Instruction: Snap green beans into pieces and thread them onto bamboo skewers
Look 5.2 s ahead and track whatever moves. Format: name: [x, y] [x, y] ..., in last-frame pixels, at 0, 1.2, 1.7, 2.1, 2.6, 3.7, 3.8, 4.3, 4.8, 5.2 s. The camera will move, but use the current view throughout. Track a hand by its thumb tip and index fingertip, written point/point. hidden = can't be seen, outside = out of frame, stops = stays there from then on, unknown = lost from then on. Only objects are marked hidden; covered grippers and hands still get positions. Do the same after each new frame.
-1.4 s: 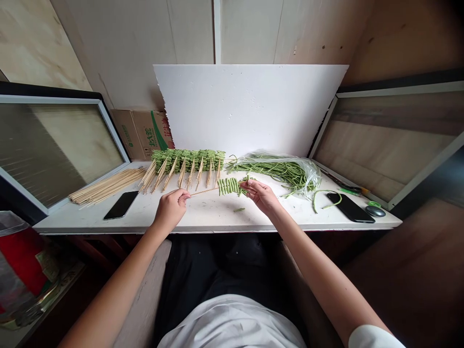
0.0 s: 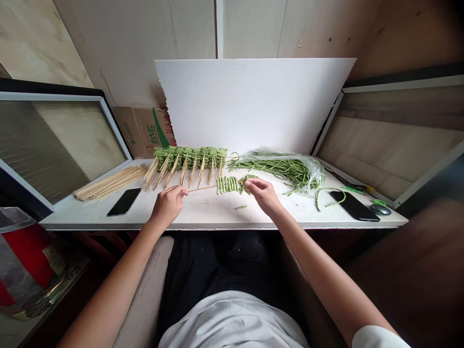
bamboo skewer with green bean pieces: [218, 187] [221, 183] [220, 184] [221, 185] [216, 177] [218, 182] stops
short green bean piece: [241, 207] [241, 207] [241, 207] [241, 207] [241, 207] [248, 176] stops
left hand: [179, 194]/[187, 195] [192, 192]/[192, 191] [191, 192]/[192, 195] [190, 191]/[191, 195] [186, 188]/[186, 191] [188, 190]/[189, 194] stops
right hand: [246, 183]/[245, 182] [250, 176]/[248, 175] [247, 179]/[247, 177] [243, 182]/[243, 181] [241, 187]/[238, 189] [252, 175]/[248, 178] [252, 174]/[247, 178] [250, 176]/[246, 178] [249, 178]/[247, 177] [247, 179]/[246, 177]

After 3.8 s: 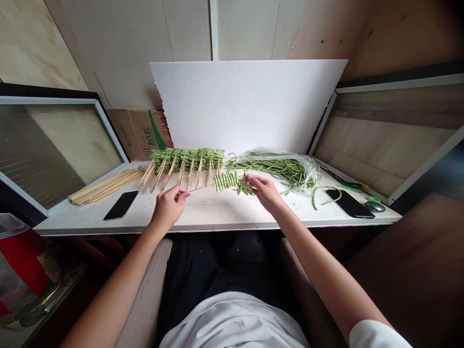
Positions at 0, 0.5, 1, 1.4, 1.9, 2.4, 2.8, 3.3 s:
right hand: [249, 175]/[244, 178] [247, 176]/[243, 178] [246, 179]/[244, 178] [245, 180]/[243, 178] [243, 179]/[242, 181] [241, 181]/[241, 181] [237, 185]/[238, 178] [246, 179]/[250, 172]

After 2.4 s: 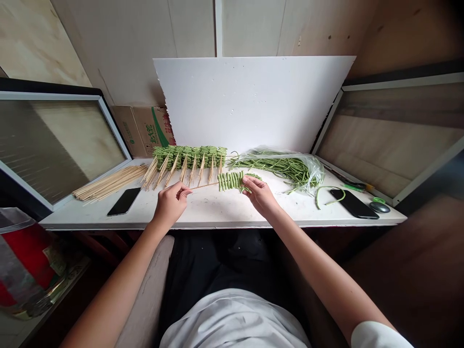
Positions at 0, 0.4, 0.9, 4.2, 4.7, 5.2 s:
bamboo skewer with green bean pieces: [219, 183] [218, 185] [227, 181] hidden [155, 154] [155, 154]
right hand: [243, 180]/[243, 180] [240, 183]/[241, 177] [248, 177]/[252, 171] [252, 187]/[248, 189] stops

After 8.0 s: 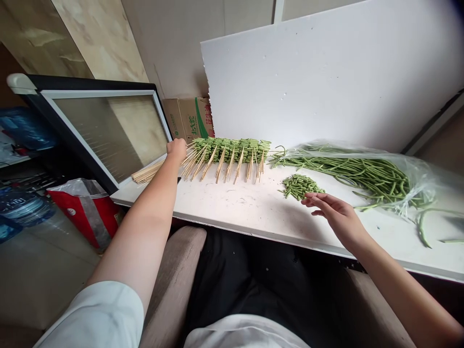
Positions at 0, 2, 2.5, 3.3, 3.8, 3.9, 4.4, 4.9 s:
left hand: [189, 150]/[188, 149] [190, 157]/[185, 159] [189, 154]/[185, 154] [186, 154]/[184, 156] stops
right hand: [310, 196]/[305, 197] [308, 197]/[302, 200] stops

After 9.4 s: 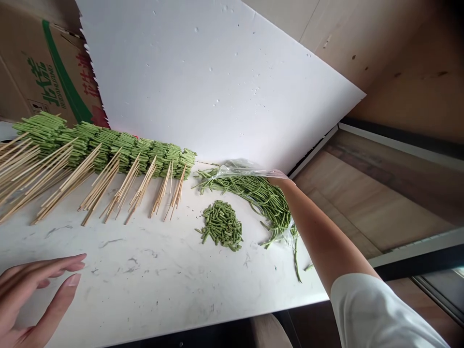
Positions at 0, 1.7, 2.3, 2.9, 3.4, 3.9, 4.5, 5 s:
long green bean: hidden [264, 193] [269, 151] [255, 103] [116, 246] [168, 264] [147, 284] outside

